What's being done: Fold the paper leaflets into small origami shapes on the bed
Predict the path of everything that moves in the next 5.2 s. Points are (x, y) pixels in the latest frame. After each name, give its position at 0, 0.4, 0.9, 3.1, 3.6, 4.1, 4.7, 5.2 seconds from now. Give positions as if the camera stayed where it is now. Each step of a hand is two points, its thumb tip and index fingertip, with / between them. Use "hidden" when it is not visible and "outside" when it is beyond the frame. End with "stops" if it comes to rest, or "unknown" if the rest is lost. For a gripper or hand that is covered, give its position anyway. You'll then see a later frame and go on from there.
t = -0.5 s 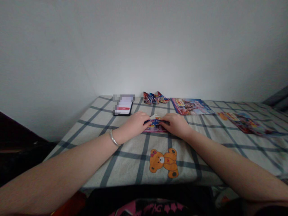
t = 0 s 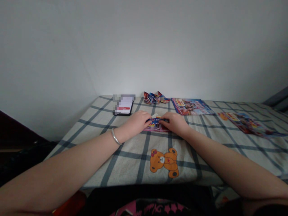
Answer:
left hand: (151, 121)/(150, 121) (151, 121)/(154, 117) (151, 122)/(155, 123) (141, 124)/(142, 128) (140, 125)/(142, 128) (139, 124)/(140, 127) (149, 125)/(152, 117) (150, 124)/(155, 116)
right hand: (160, 121)/(160, 121) (160, 121)/(161, 120) (161, 120)/(162, 120) (175, 124)/(171, 127) (178, 122)/(174, 124) (169, 122)/(167, 120) (165, 126)/(163, 121) (163, 127)/(161, 121)

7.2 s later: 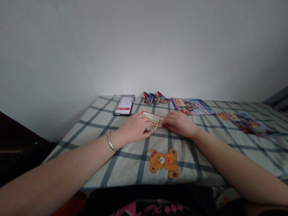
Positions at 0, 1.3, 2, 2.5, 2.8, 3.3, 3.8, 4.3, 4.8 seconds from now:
left hand: (152, 132)/(153, 127) (156, 137)/(155, 131) (154, 134)/(154, 128) (152, 129)/(150, 127) (152, 126)/(148, 126) (152, 124)/(148, 125) (151, 124)/(150, 123) stops
right hand: (166, 125)/(162, 125) (164, 125)/(161, 125) (162, 129)/(163, 129) (164, 128)/(163, 128) (163, 125)/(164, 126) (163, 123)/(164, 124) (164, 122)/(163, 119) (168, 123)/(165, 119) (163, 124)/(163, 121)

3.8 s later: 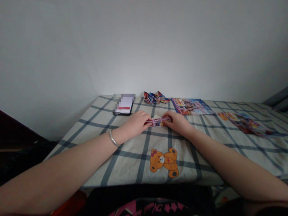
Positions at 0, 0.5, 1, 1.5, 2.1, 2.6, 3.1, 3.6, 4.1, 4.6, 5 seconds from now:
left hand: (151, 123)/(150, 123) (151, 123)/(155, 122) (150, 122)/(154, 121) (151, 123)/(154, 120) (152, 125)/(158, 125) (152, 127)/(158, 127) (151, 126)/(158, 125) (151, 126)/(157, 128) (147, 128)/(150, 130) (143, 131)/(145, 134) (145, 130)/(145, 131)
right hand: (164, 122)/(163, 119) (168, 123)/(165, 119) (163, 123)/(163, 120) (162, 123)/(164, 123) (165, 123)/(164, 122) (168, 124)/(163, 122) (165, 124)/(159, 125) (168, 123)/(162, 125) (173, 121)/(169, 123) (175, 121)/(171, 123) (177, 120)/(173, 122)

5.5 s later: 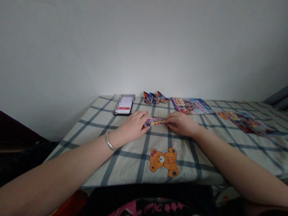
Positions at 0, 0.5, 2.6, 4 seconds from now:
left hand: (149, 126)/(151, 117) (148, 126)/(153, 116) (152, 134)/(154, 131) (151, 128)/(156, 127)

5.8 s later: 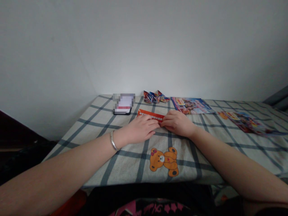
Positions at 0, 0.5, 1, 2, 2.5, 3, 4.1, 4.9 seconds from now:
colorful partly folded paper leaflet: (153, 116) (154, 117) (154, 117) (156, 120) (156, 122) (157, 123) (157, 124) (154, 118)
left hand: (154, 132)/(158, 127) (154, 132)/(159, 128) (151, 133)/(158, 129) (149, 131)/(154, 128) (150, 132)/(156, 123) (151, 129)/(157, 122) (151, 130)/(154, 125) (149, 122)/(155, 113)
right hand: (163, 126)/(161, 128) (169, 124)/(165, 126) (170, 124)/(167, 126) (166, 126)/(163, 126) (168, 125)/(165, 127) (166, 126)/(163, 126) (164, 127)/(161, 125) (164, 124)/(161, 123)

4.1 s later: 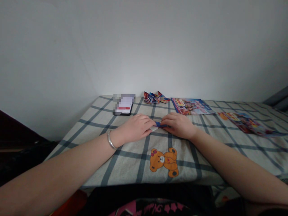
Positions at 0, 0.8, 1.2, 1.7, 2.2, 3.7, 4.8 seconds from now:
colorful partly folded paper leaflet: (157, 125) (154, 119) (153, 122) (153, 124) (155, 126) (155, 124) (153, 118)
left hand: (151, 131)/(154, 126) (149, 122)/(155, 114) (148, 124)/(156, 122) (150, 123)/(150, 124) (153, 130)/(151, 125) (152, 130)/(151, 129) (149, 126)/(155, 123)
right hand: (164, 128)/(160, 126) (164, 125)/(161, 124) (161, 130)/(156, 122) (160, 139)/(154, 124) (162, 130)/(158, 125) (166, 125)/(166, 127) (163, 132)/(158, 124)

